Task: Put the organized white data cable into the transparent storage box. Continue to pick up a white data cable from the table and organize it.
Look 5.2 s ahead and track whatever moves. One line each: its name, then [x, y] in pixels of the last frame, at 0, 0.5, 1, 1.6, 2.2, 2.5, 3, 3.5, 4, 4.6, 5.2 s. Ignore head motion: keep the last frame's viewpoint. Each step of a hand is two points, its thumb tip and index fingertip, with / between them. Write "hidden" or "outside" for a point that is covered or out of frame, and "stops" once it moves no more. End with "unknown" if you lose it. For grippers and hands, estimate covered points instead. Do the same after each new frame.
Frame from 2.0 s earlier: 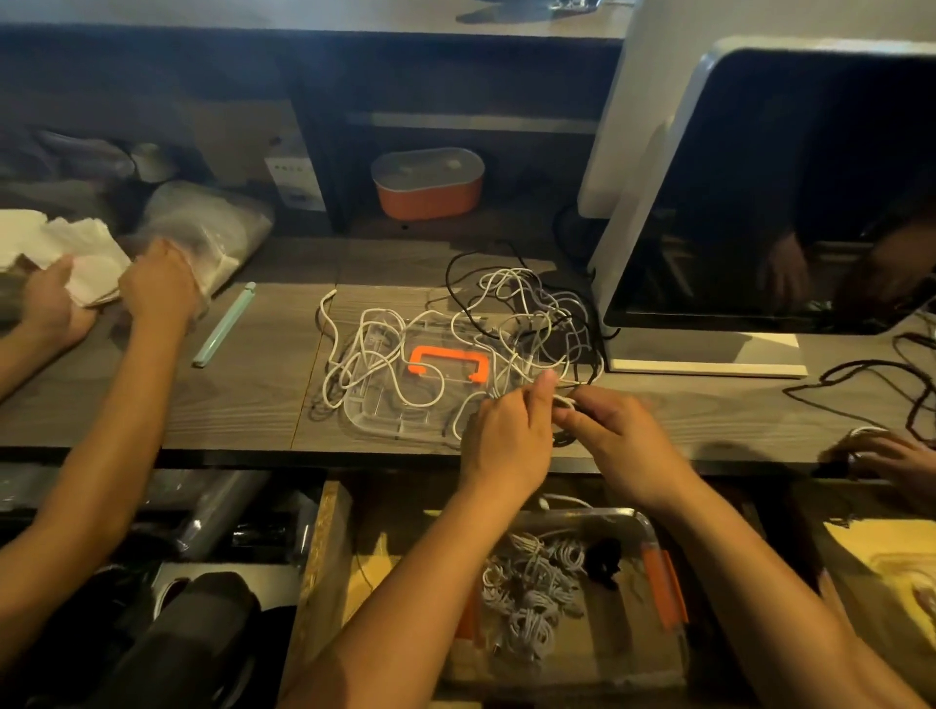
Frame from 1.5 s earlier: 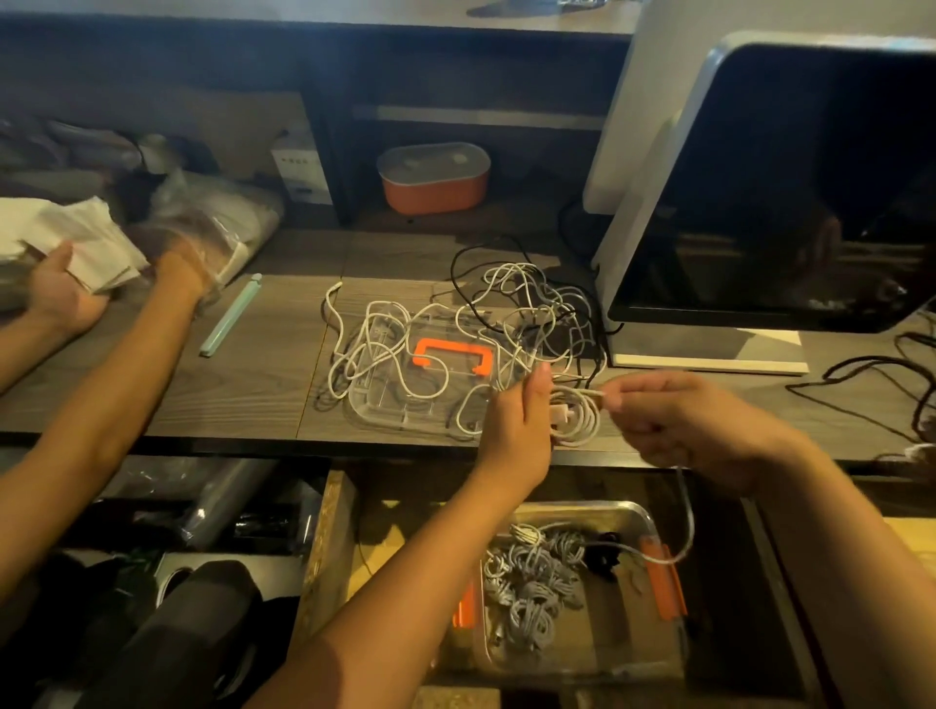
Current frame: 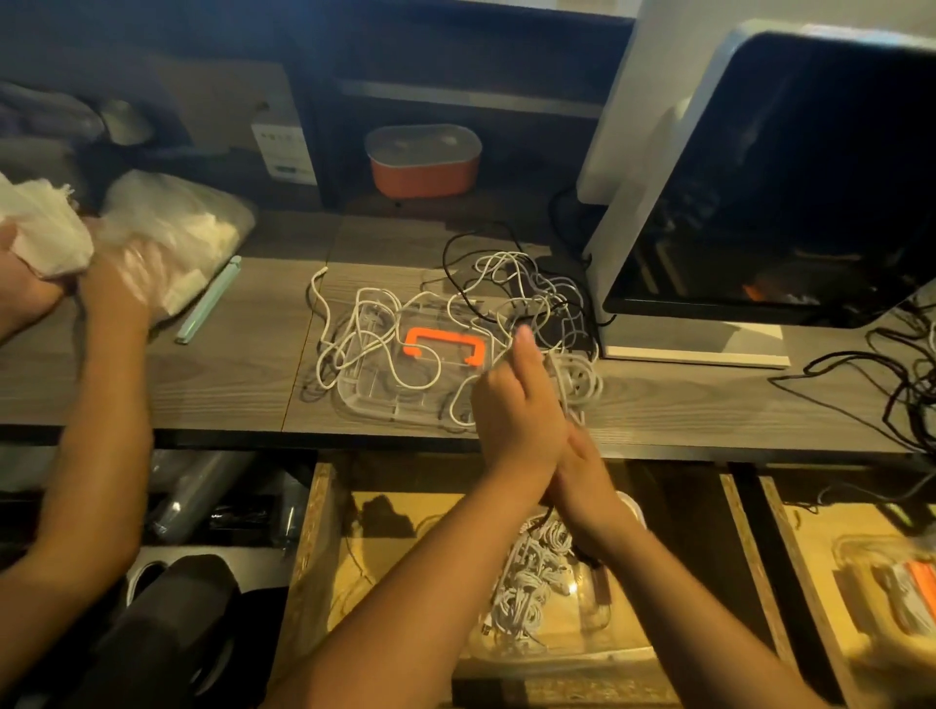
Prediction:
white data cable: [576, 383] [545, 426] [549, 409] [526, 425] [547, 434] [530, 422] [529, 418] [542, 414] [544, 408] [576, 427] [587, 407]
left hand: [529, 325]/[561, 393] [535, 393]/[525, 423] [514, 346]/[537, 399] [510, 389]/[502, 432] [518, 374]/[543, 413] [524, 407]/[561, 415] [533, 409]/[570, 423] [514, 366]/[549, 387] [534, 357]/[574, 392] [542, 343]/[599, 390] [528, 332]/[576, 365]
right hand: [531, 413]/[505, 425] [533, 447]/[538, 452] [539, 404]/[529, 428] [517, 457]/[526, 470] [568, 409]/[561, 417] [553, 440]/[538, 438] [566, 445]/[549, 457] [566, 427]/[540, 437] [577, 423]/[560, 442] [597, 447]/[563, 439] [603, 424]/[554, 406]

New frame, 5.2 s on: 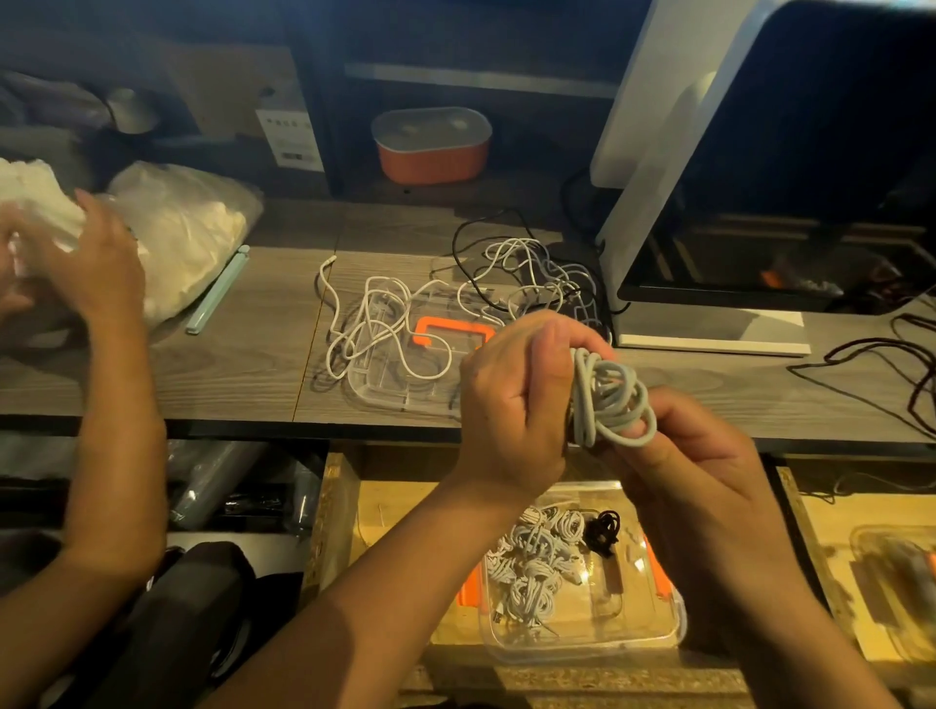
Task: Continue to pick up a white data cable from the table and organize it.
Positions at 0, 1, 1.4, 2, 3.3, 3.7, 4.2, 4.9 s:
white data cable: [608, 399] [561, 392] [564, 396] [557, 418] [539, 428] [561, 427] [548, 429] [540, 476]
left hand: [546, 321]/[595, 355] [505, 343]/[537, 364] [512, 347]/[552, 365] [506, 365]/[542, 402] [492, 399]/[532, 411] [536, 393]/[551, 399] [514, 396]/[543, 410] [526, 415]/[550, 447]
right hand: [628, 417]/[574, 398] [581, 400]/[567, 368] [586, 407]/[568, 388] [570, 419]/[554, 384] [553, 432]/[546, 415] [555, 432]/[551, 415] [556, 431]/[542, 420] [544, 466]/[547, 471]

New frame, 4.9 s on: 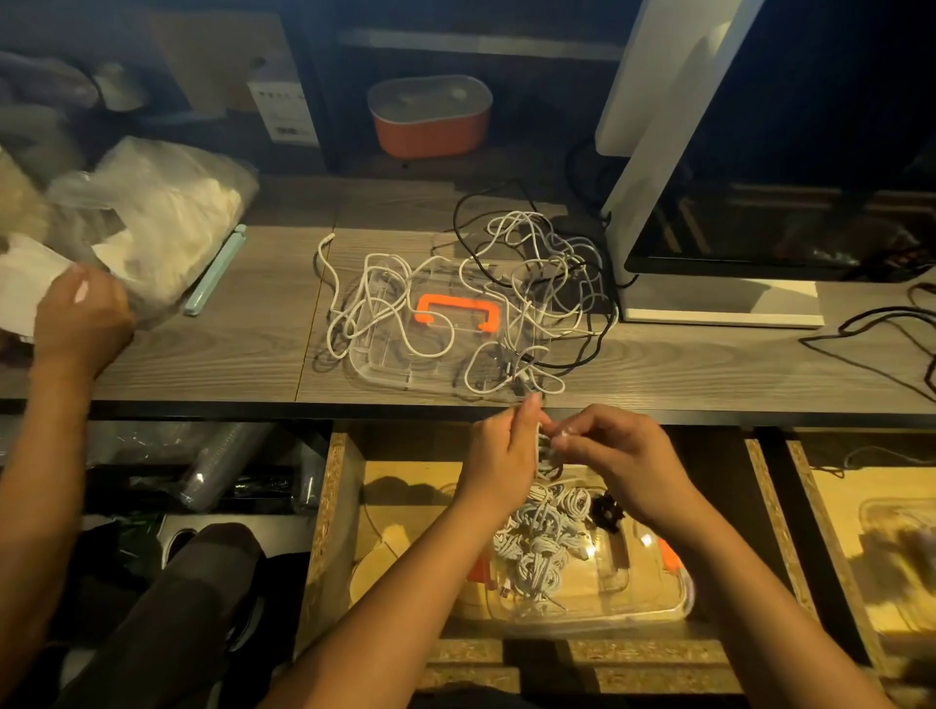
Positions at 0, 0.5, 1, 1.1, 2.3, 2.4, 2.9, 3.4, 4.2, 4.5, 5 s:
white data cable: [546, 450] [551, 482] hidden hidden hidden hidden hidden hidden hidden hidden hidden
white data cable: [512, 365] [512, 365] [512, 365] [512, 365] [572, 341] [577, 336] [583, 306] [560, 333] [556, 335] [567, 310] [606, 329]
left hand: [530, 390]/[555, 422] [541, 425]/[550, 449] [518, 431]/[523, 414] [504, 402]/[504, 362] [515, 357]/[500, 295] [541, 371]/[503, 279] [563, 315]/[561, 303] [548, 290]/[544, 302] [525, 298]/[537, 275] [537, 296]/[551, 264] [571, 312]/[569, 320]
right hand: [550, 441]/[552, 445] [563, 477]/[551, 462] [573, 412]/[574, 368] [560, 406]/[554, 362] [579, 355]/[585, 362] [587, 336]/[594, 338] [609, 281]/[606, 302] [550, 353]/[562, 361] [557, 330]/[565, 309] [569, 295]/[570, 316] [640, 329]/[650, 325]

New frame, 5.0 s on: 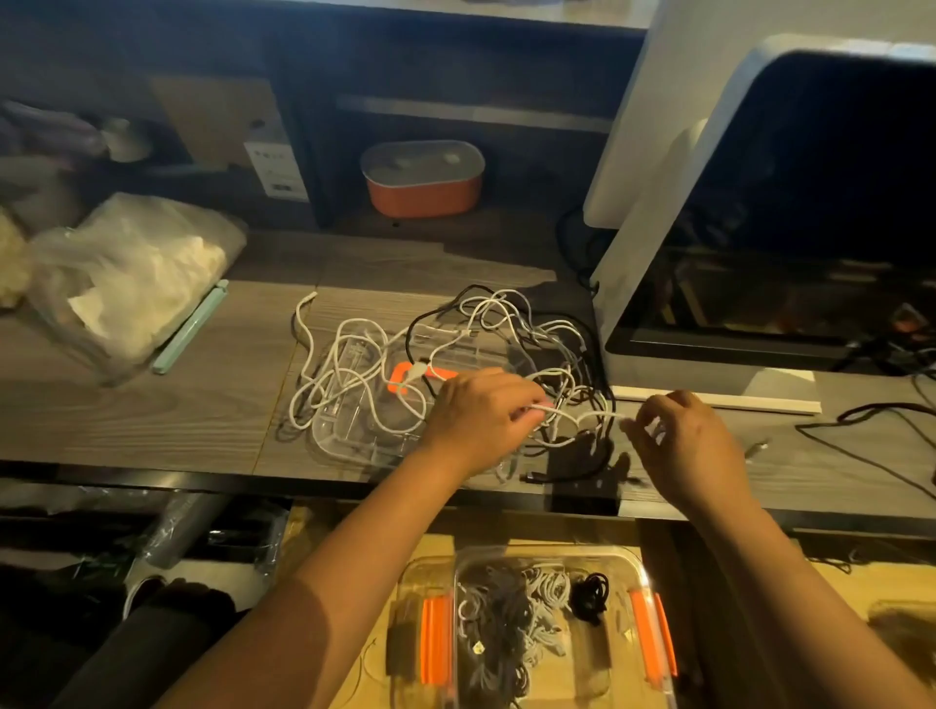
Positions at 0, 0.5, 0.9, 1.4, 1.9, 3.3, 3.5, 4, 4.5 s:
white data cable: [582, 418] [623, 434] [629, 489] [607, 506] [605, 476] [600, 489] [585, 461] [571, 509] [587, 475]
left hand: [542, 403]/[542, 407] [601, 433]/[599, 430] [556, 538]/[546, 531] [605, 503]/[570, 536] [541, 494]/[552, 523] [559, 520]/[576, 500] [600, 454]/[612, 409] [563, 403]/[550, 393] [488, 475]/[500, 476]
right hand: [619, 418]/[631, 413] [623, 435]/[608, 458] [691, 435]/[661, 432] [596, 499]/[588, 498] [630, 450]/[615, 466] [625, 460]/[630, 470] [597, 463]/[582, 503] [567, 511]/[561, 535] [628, 454]/[619, 441]

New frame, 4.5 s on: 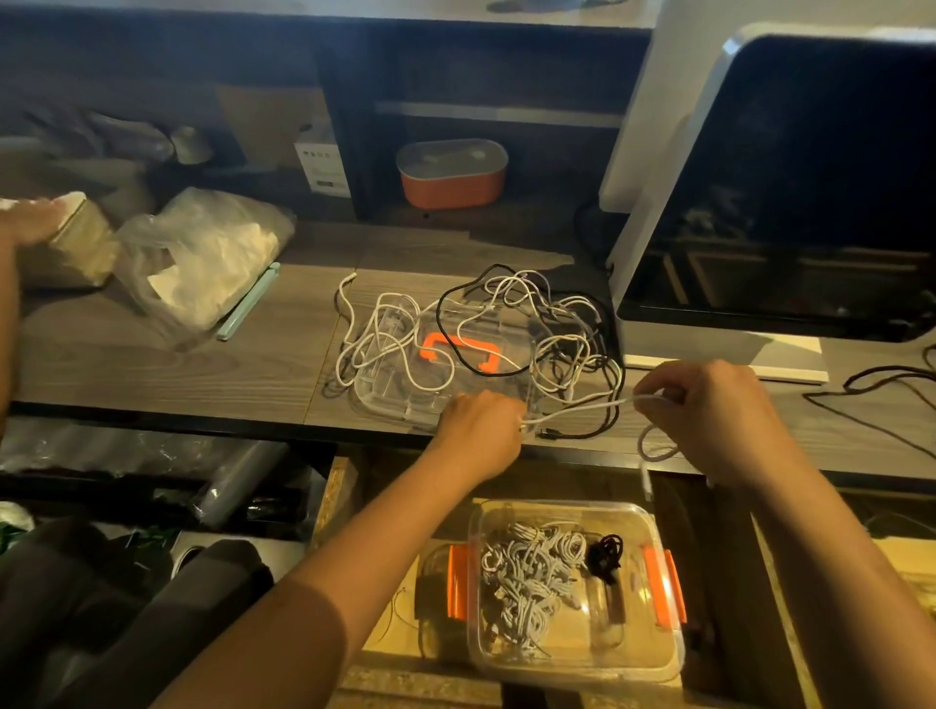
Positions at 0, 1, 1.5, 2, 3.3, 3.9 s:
white data cable: [597, 409] [591, 414] [590, 418] [531, 431] [579, 352] [556, 432]
left hand: [510, 417]/[520, 421] [587, 419]/[548, 375] [601, 404]/[627, 393] [517, 311]/[518, 313] [597, 343]/[611, 330] [546, 364]/[531, 366]
right hand: [632, 389]/[625, 381] [618, 407]/[605, 405] [646, 418]/[628, 416] [540, 448]/[540, 470] [538, 456]/[530, 458] [566, 419]/[577, 445]

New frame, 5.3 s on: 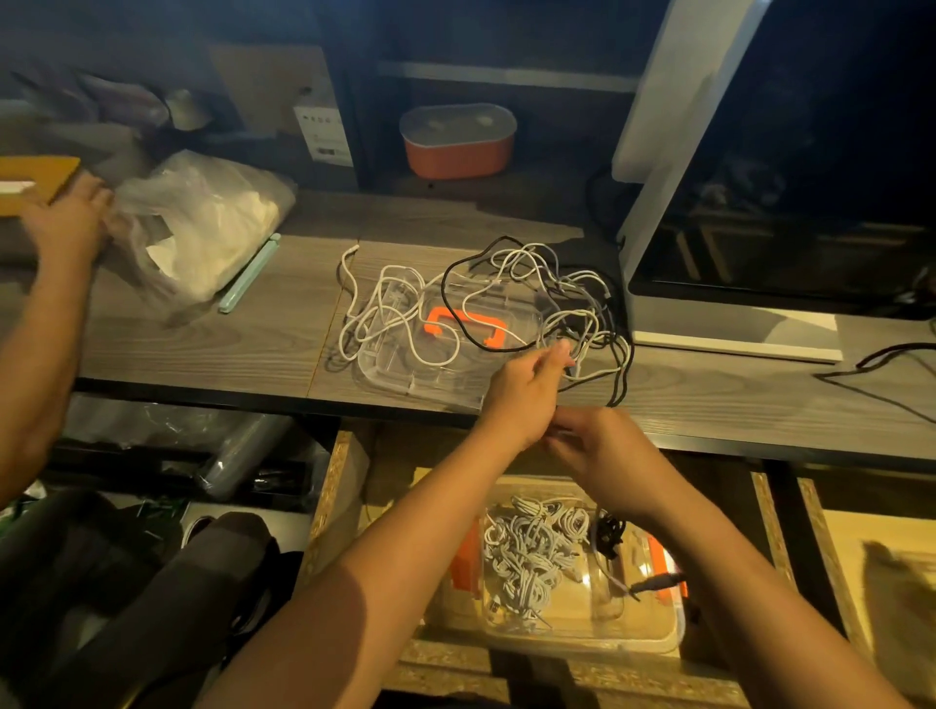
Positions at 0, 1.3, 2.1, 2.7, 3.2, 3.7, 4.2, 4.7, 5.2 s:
white data cable: [566, 373] [590, 416] [556, 381] [592, 437] [548, 393] [568, 379] [571, 380] [582, 403] [587, 388]
left hand: [562, 339]/[575, 361] [585, 367]/[576, 410] [498, 338]/[538, 387] [575, 368]/[584, 427] [497, 348]/[531, 379] [594, 388]/[614, 392] [590, 376]/[637, 386] [582, 371]/[613, 392] [558, 324]/[585, 366]
right hand: [541, 440]/[519, 438] [572, 404]/[566, 417] [549, 446]/[536, 434] [585, 384]/[585, 394] [546, 420]/[541, 409] [596, 402]/[572, 380] [604, 400]/[579, 382] [607, 403]/[579, 378] [603, 395]/[612, 376]

